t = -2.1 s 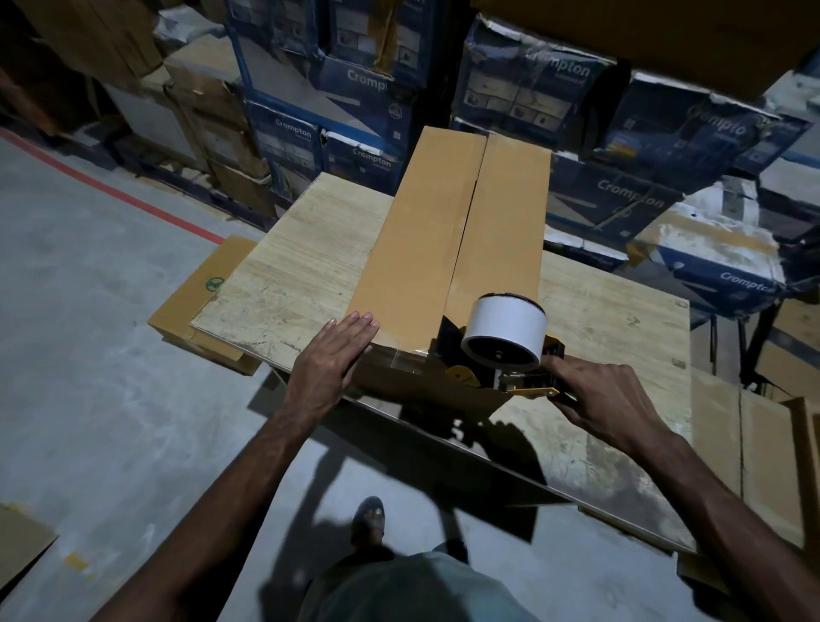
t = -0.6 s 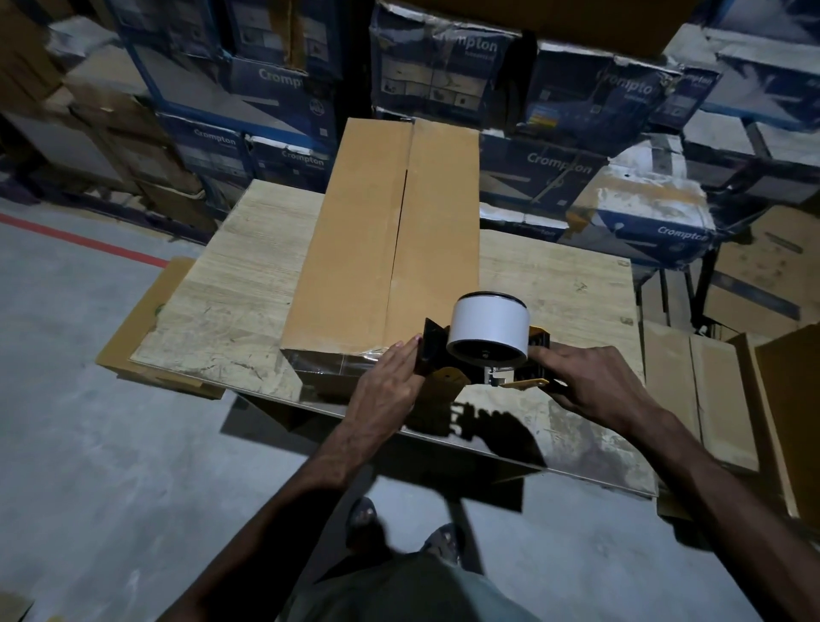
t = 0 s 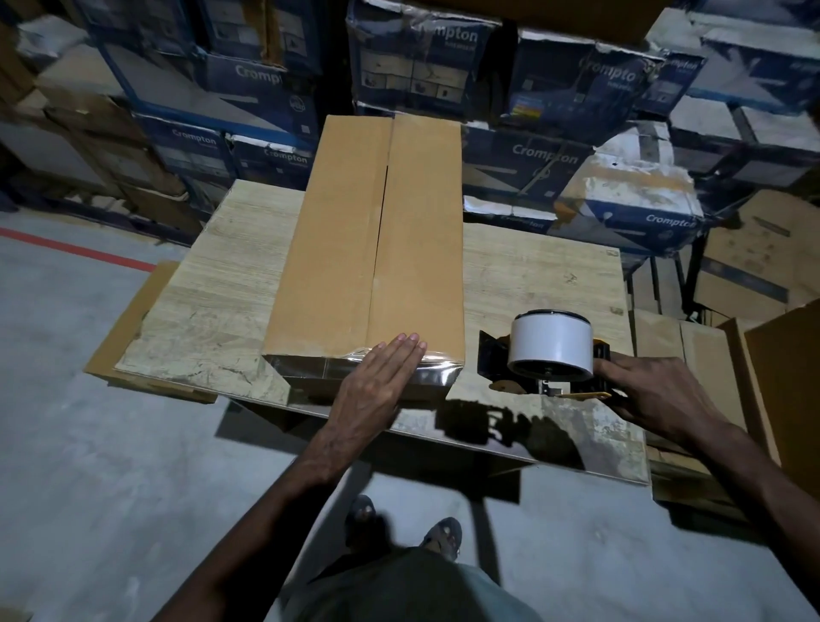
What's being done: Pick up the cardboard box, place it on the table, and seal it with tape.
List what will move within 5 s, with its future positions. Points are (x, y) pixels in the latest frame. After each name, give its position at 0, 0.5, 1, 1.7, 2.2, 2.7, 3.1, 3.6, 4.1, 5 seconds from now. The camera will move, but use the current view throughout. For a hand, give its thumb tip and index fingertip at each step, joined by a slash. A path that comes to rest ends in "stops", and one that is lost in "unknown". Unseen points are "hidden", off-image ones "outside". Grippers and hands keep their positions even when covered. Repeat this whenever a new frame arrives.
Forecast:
yellow and black tape dispenser: (547, 364) (523, 376) (518, 374) (538, 397) (539, 394) (511, 398) stops
left hand: (375, 384)/(413, 337) (413, 372)/(422, 337) (429, 376)/(432, 338) (427, 372)/(430, 337) (405, 388)/(410, 336) (214, 357)/(260, 317) (262, 366)/(279, 328) (281, 363)/(281, 330) (282, 366)/(284, 340) (355, 364)/(355, 357)
right hand: (611, 412)/(580, 357) (559, 424)/(539, 385) (542, 424)/(529, 389) (524, 444)/(529, 420) (500, 401)/(520, 403) (495, 362)/(486, 324) (454, 376)/(428, 319) (431, 371)/(427, 321) (446, 400)/(442, 324) (355, 361)/(368, 353)

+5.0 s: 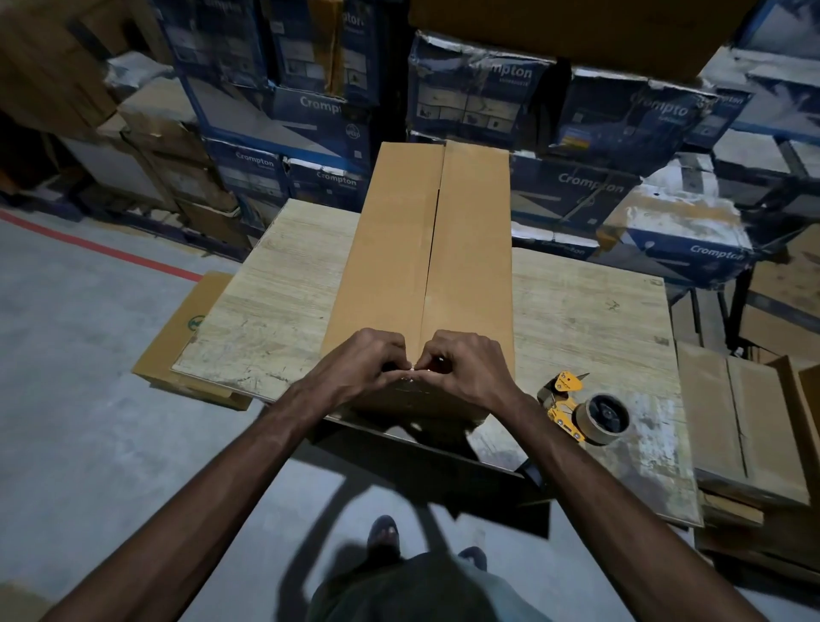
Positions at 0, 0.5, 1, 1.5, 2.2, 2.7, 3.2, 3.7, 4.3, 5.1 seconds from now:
long brown cardboard box: (429, 269) (429, 269) (429, 269) (429, 269) (423, 268) (409, 290) (389, 293) (390, 297) (394, 302) (409, 299)
left hand: (408, 377)/(407, 370) (405, 379)/(412, 367) (391, 382)/(373, 360) (342, 384)/(308, 358) (368, 289)/(349, 278) (394, 352)/(357, 349) (416, 323)/(370, 300) (373, 278)/(352, 249) (470, 345)/(421, 295) (345, 327)/(306, 289)
right hand: (410, 374)/(421, 367) (412, 373)/(428, 362) (437, 382)/(463, 363) (489, 398)/(509, 370) (492, 320)/(509, 311) (530, 301)/(518, 303) (481, 319)/(507, 286) (424, 375)/(430, 335) (522, 308)/(515, 270) (474, 293)/(503, 275)

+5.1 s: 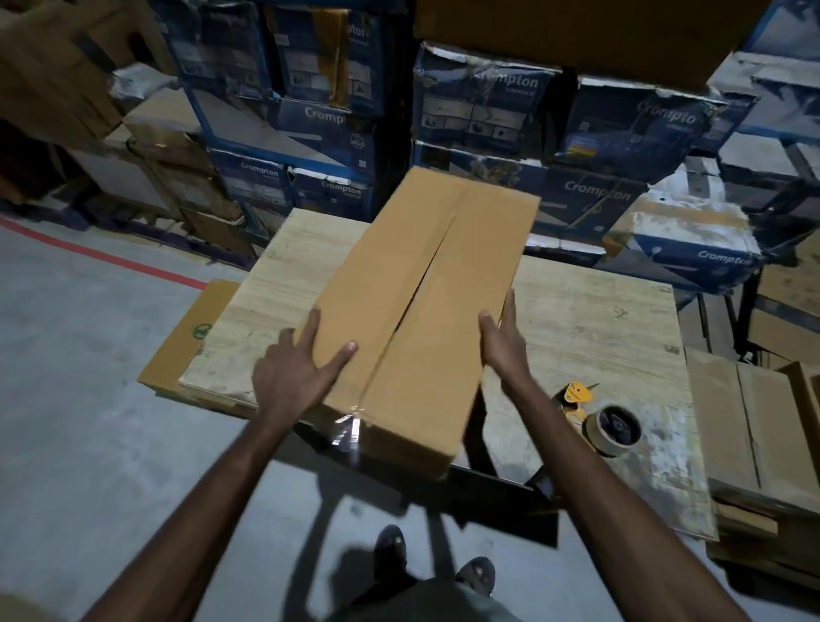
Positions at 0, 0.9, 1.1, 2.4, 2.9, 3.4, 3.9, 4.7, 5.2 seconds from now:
long brown cardboard box: (416, 312) (454, 304) (454, 304) (454, 299) (451, 293) (452, 288) (446, 295) (433, 280) (433, 280)
yellow and black tape dispenser: (592, 428) (592, 428) (592, 428) (592, 428) (592, 428) (592, 428) (592, 432) (613, 352) (465, 357)
left hand: (353, 342)/(314, 303) (477, 389)/(499, 360) (477, 388)/(499, 361) (502, 415)/(502, 355) (491, 415)/(479, 356) (470, 420)/(474, 353) (439, 416)/(454, 360) (419, 362)/(421, 358) (377, 357)/(390, 376)
right hand: (482, 306)/(512, 287) (532, 429)/(490, 449) (499, 433)/(486, 437) (498, 471)/(495, 499) (494, 408)/(506, 361) (488, 402)/(505, 356) (559, 450)/(590, 465) (580, 386)/(594, 365) (464, 434)/(468, 389)

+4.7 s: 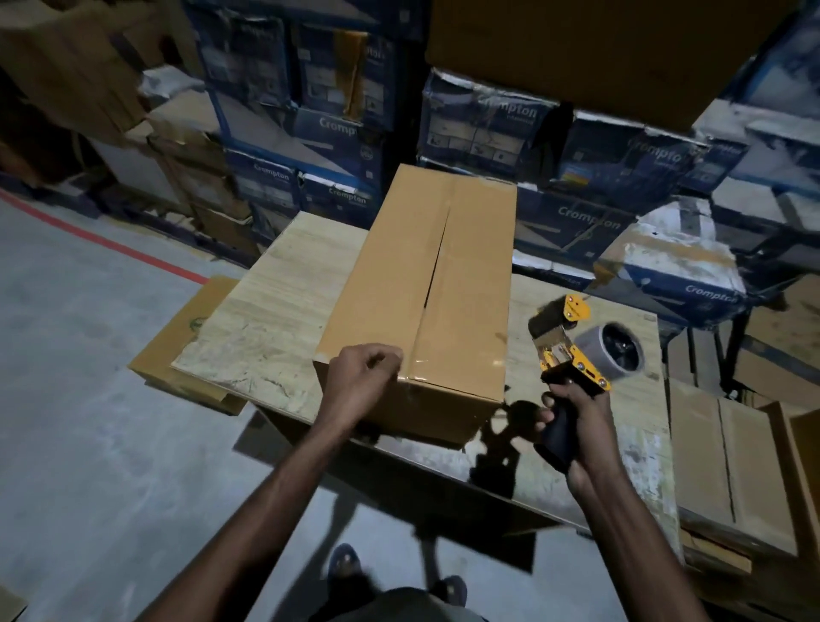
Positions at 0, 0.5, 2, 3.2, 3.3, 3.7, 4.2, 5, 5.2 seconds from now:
yellow and black tape dispenser: (582, 360) (408, 350) (395, 339) (408, 354) (410, 356) (414, 354) (412, 349) (410, 360) (408, 357)
left hand: (400, 356)/(403, 354) (360, 346)/(372, 366) (298, 346)/(292, 351) (314, 363)/(311, 373) (314, 370)/(305, 381) (335, 395)/(314, 348) (336, 384)/(327, 349) (353, 396)/(351, 364) (357, 404)/(355, 403)
right hand: (549, 391)/(564, 371) (435, 424)/(440, 380) (462, 384)/(446, 356) (466, 397)/(451, 370) (466, 398)/(450, 368) (468, 397)/(451, 368) (465, 391)/(449, 365) (470, 399)/(450, 369) (467, 398)/(446, 368)

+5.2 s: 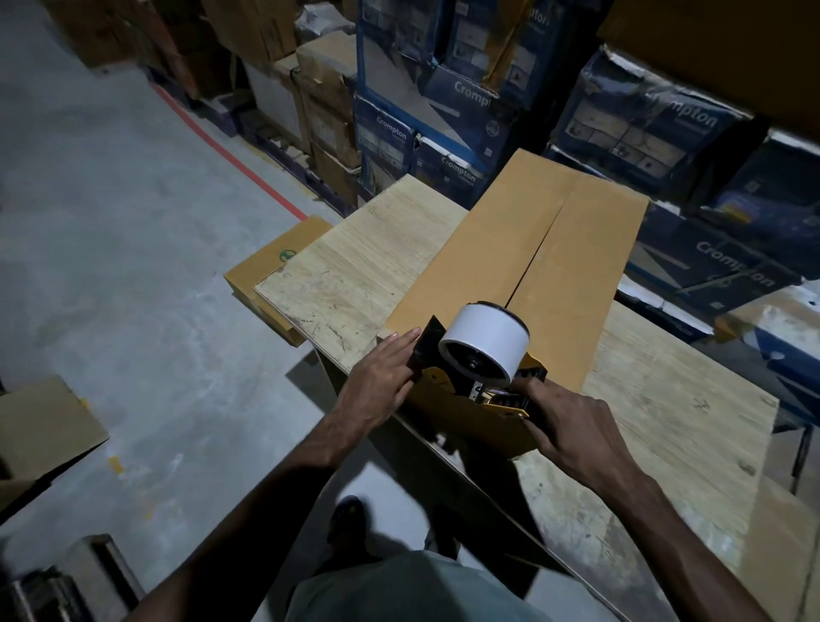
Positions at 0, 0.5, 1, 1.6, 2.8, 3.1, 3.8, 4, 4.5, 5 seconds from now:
yellow and black tape dispenser: (479, 363) (527, 389) (575, 416) (584, 417) (652, 466) (686, 503) (623, 475) (617, 475) (654, 500) (621, 490)
left hand: (407, 385)/(406, 383) (414, 369)/(433, 339) (420, 371)/(434, 342) (469, 412)/(494, 382) (495, 433)/(545, 404) (511, 433)/(551, 407) (505, 421)/(548, 407) (501, 424)/(548, 408) (517, 441)/(554, 411) (358, 323)/(420, 307)
right hand: (523, 422)/(512, 384) (571, 454)/(561, 417) (620, 481)/(610, 447) (619, 478)/(611, 447) (690, 533)/(687, 503) (719, 570)/(715, 539) (624, 519)/(622, 506) (621, 542)/(615, 511) (601, 516)/(621, 510) (607, 494)/(633, 485)

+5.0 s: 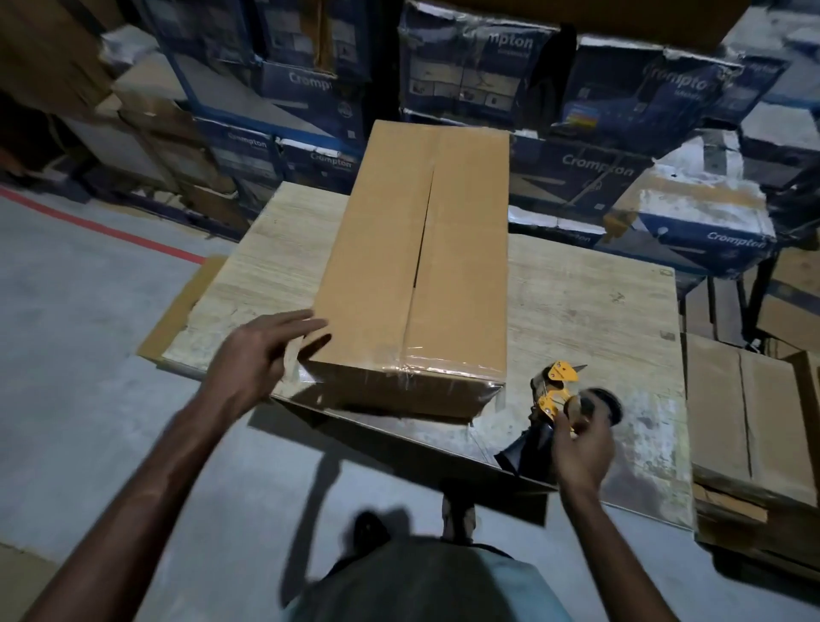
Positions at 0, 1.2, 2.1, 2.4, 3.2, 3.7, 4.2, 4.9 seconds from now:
left hand: (267, 357)/(321, 316) (310, 369)/(311, 340) (381, 384)/(401, 357) (383, 382)/(397, 355) (393, 373)/(393, 355) (337, 375)/(343, 330) (338, 391)/(329, 291) (350, 291)/(334, 271)
right hand: (559, 411)/(577, 394) (472, 387)/(485, 360) (415, 368)/(414, 360) (400, 373)/(408, 361) (391, 376)/(417, 354) (453, 392)/(497, 373) (461, 389)/(484, 366) (455, 315)/(485, 293)

